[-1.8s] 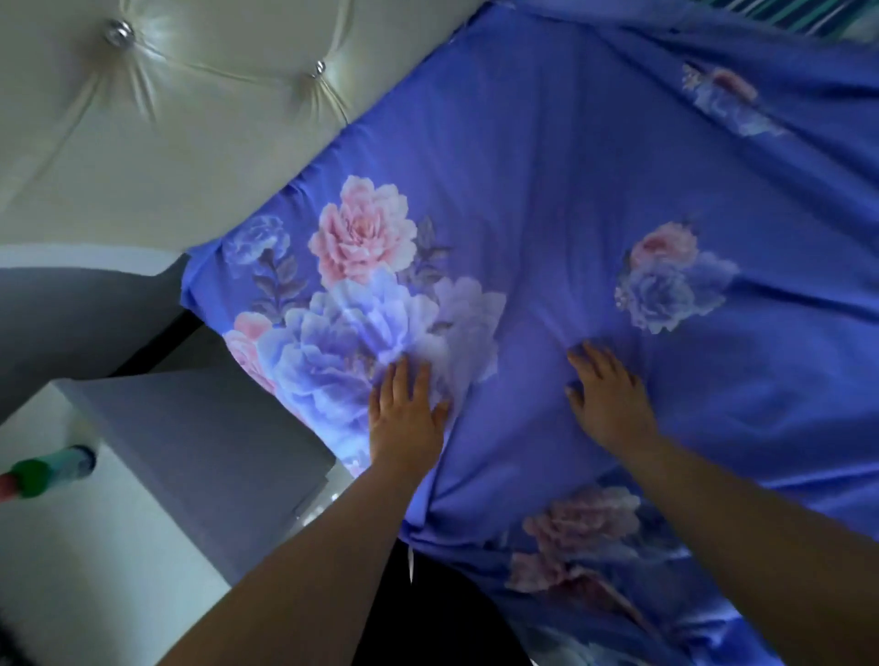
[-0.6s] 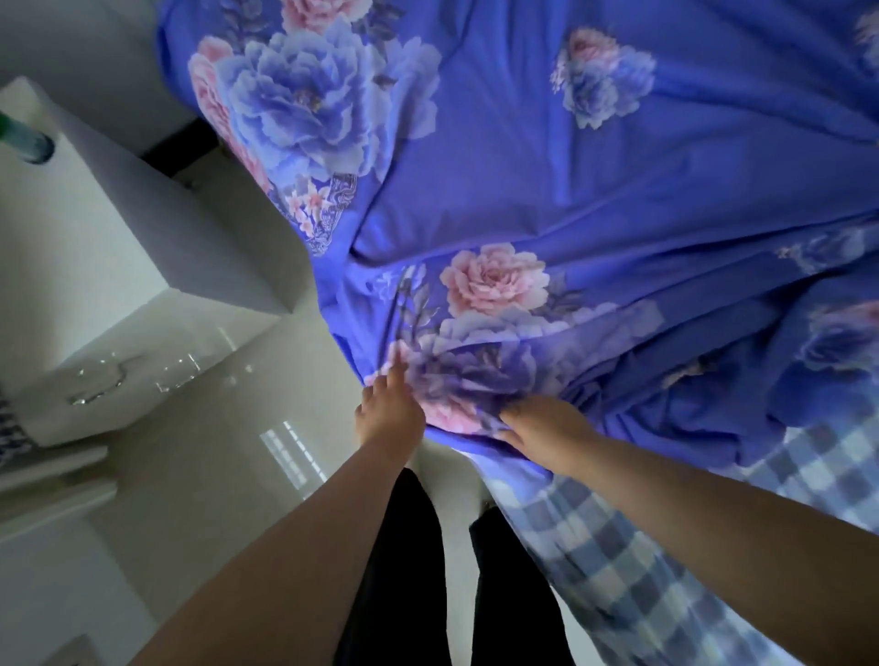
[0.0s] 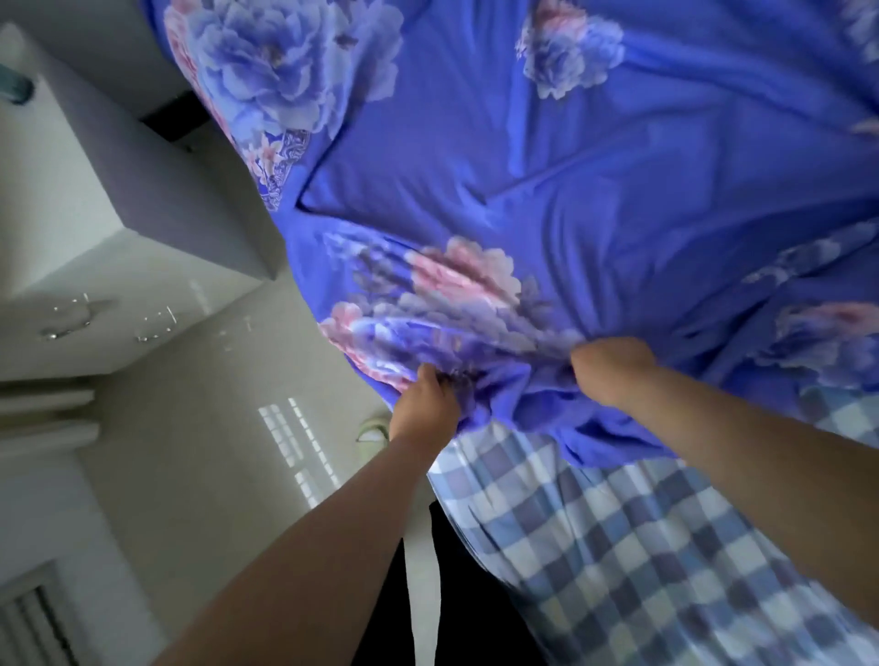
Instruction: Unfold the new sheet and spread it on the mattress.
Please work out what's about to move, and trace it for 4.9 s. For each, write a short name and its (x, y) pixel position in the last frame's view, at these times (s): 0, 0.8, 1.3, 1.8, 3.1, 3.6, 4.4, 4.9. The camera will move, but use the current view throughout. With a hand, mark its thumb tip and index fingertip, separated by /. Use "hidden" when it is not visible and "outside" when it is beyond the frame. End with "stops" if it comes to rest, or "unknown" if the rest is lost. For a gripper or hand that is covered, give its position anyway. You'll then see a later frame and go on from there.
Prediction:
purple floral bed sheet: (563, 192) (550, 228) (560, 234) (563, 233) (582, 272) (632, 420) (760, 623) (751, 657)
left hand: (447, 379)/(437, 384) (467, 455)/(438, 458) (479, 399)/(460, 385) (538, 414)/(512, 352) (502, 470)/(493, 452) outside/(586, 662) outside outside
right hand: (581, 367)/(579, 364) (596, 342)/(622, 269) (676, 303)/(679, 306) (745, 319)/(758, 325) (759, 524)/(749, 506) outside outside outside

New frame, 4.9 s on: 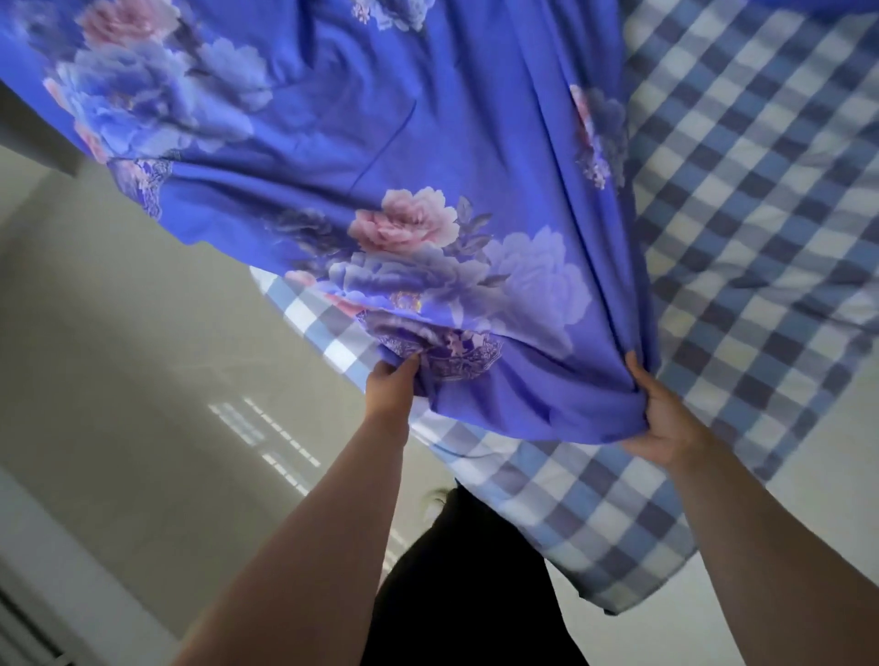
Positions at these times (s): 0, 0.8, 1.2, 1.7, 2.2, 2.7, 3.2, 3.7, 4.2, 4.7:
purple floral bed sheet: (398, 185) (418, 291) (459, 316) (528, 350) (518, 386) (572, 387) (594, 376) (605, 316) (665, 293) (650, 278)
left hand: (415, 359)/(414, 370) (431, 548)/(441, 548) (505, 556)/(508, 557) (578, 588)/(588, 560) outside/(641, 654) outside outside (805, 464)/(696, 450) (825, 443)/(814, 435) (840, 455)/(822, 449)
right hand: (624, 353)/(582, 354) (703, 483)/(722, 493) (687, 447)/(700, 452) (739, 624)/(734, 623) (766, 548)/(759, 587) (796, 587)/(776, 587) (773, 520)/(784, 533) (771, 309)/(746, 315) outside outside

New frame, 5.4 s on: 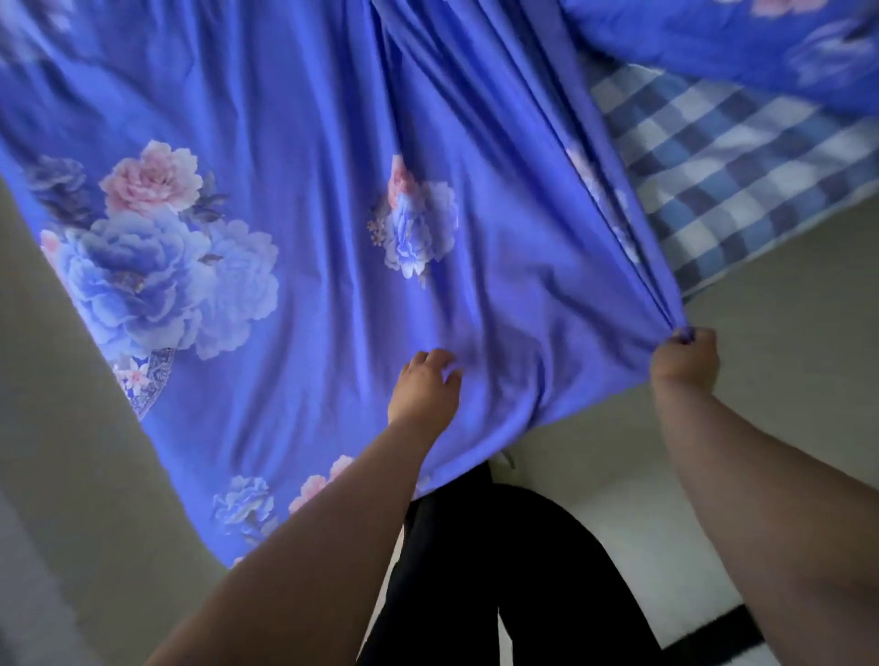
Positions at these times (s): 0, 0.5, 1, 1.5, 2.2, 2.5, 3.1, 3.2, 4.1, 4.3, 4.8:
purple floral bed sheet: (330, 233) (302, 104) outside stops
left hand: (455, 368)/(449, 358) (535, 311)/(529, 312) outside outside outside outside outside outside outside outside outside
right hand: (688, 338)/(688, 340) (681, 318)/(686, 330) outside outside outside outside outside outside outside outside outside

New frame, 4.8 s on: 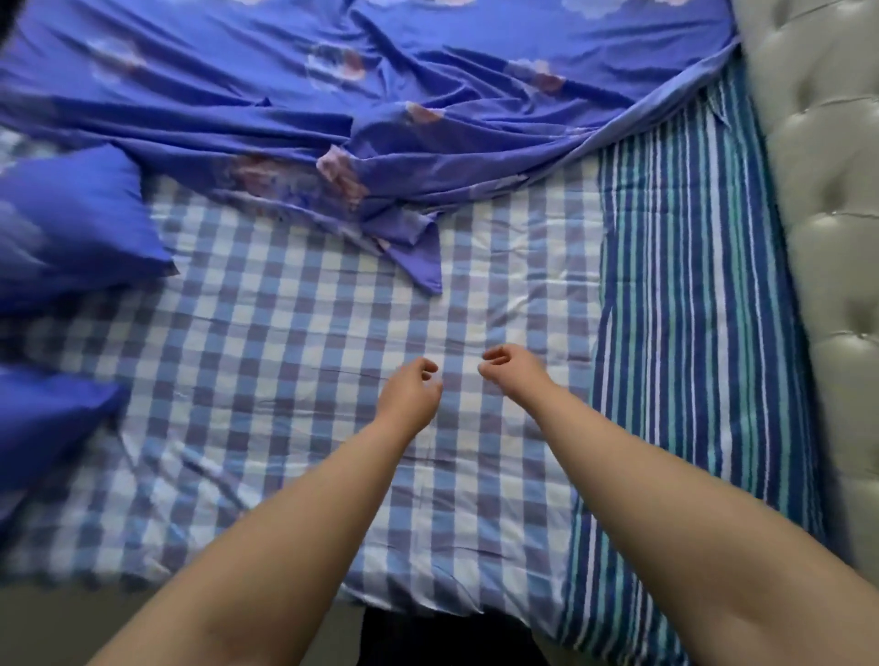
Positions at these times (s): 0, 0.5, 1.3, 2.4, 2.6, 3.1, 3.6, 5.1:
purple floral bed sheet: (371, 96) (371, 96) (384, 190) (509, 262) (578, 304) (779, 450) (817, 470) (797, 476)
left hand: (441, 374)/(435, 369) (428, 350)/(409, 309) (433, 315)/(434, 313) (550, 463)/(531, 410) (598, 497)/(587, 426) (696, 532)/(700, 465) (750, 560)/(755, 547) (780, 634)/(791, 563)
right hand: (479, 367)/(482, 361) (458, 387)/(465, 348) (457, 362)/(468, 351) (652, 506)/(649, 489) (724, 542)/(720, 542) outside outside outside

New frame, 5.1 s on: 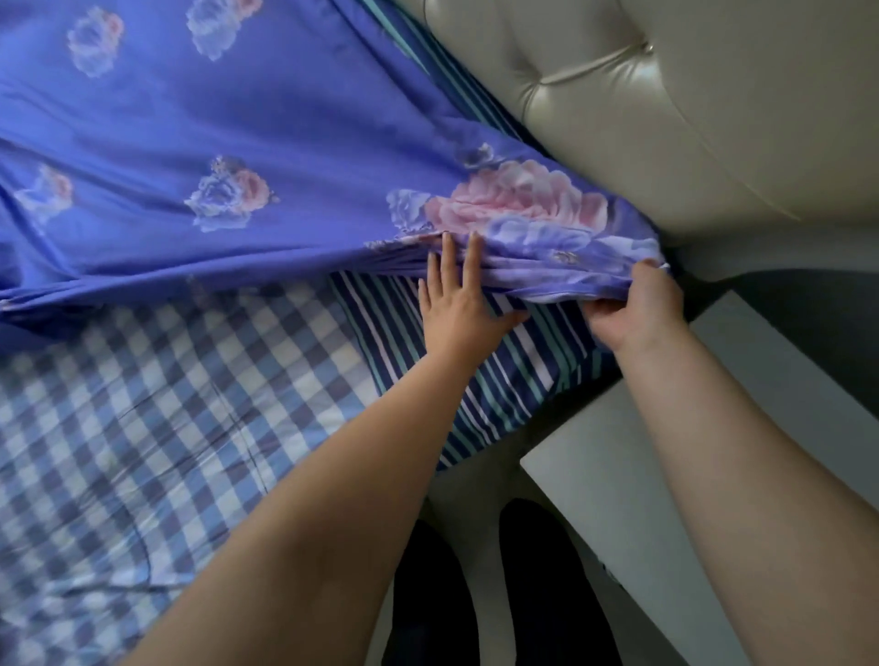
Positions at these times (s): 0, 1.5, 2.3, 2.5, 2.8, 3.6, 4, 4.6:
purple floral bed sheet: (275, 158) (369, 268) (342, 321) (330, 339) (310, 362) (284, 389) (298, 404) (313, 388)
left hand: (514, 308)/(470, 239) (406, 478)/(404, 460) (412, 551)/(412, 551) (398, 528)/(398, 524) (374, 545)/(359, 543) (286, 631)/(254, 600) (282, 653)/(279, 623) (316, 621)/(314, 593)
right hand: (621, 257)/(609, 246) (547, 483)/(541, 477) (479, 488)/(487, 453) (440, 548)/(423, 514) (446, 546)/(444, 533) (431, 565)/(428, 562) (425, 562)/(416, 547) (409, 529)/(404, 522)

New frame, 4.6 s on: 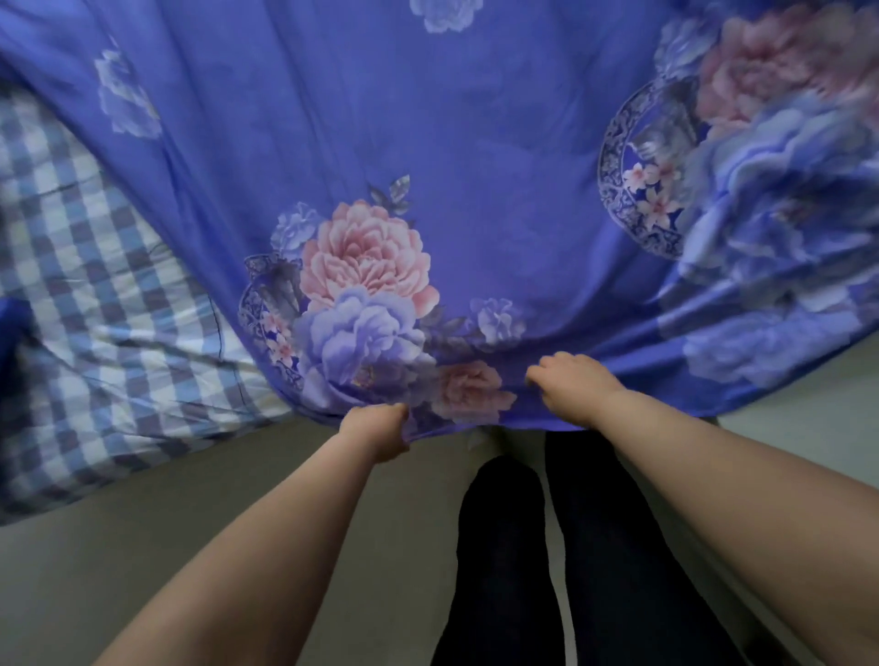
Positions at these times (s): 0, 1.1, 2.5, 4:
purple floral bed sheet: (481, 199) (627, 23) outside outside
left hand: (408, 440)/(404, 416) outside outside (842, 211)/outside
right hand: (544, 382)/(530, 375) (874, 154)/outside outside outside

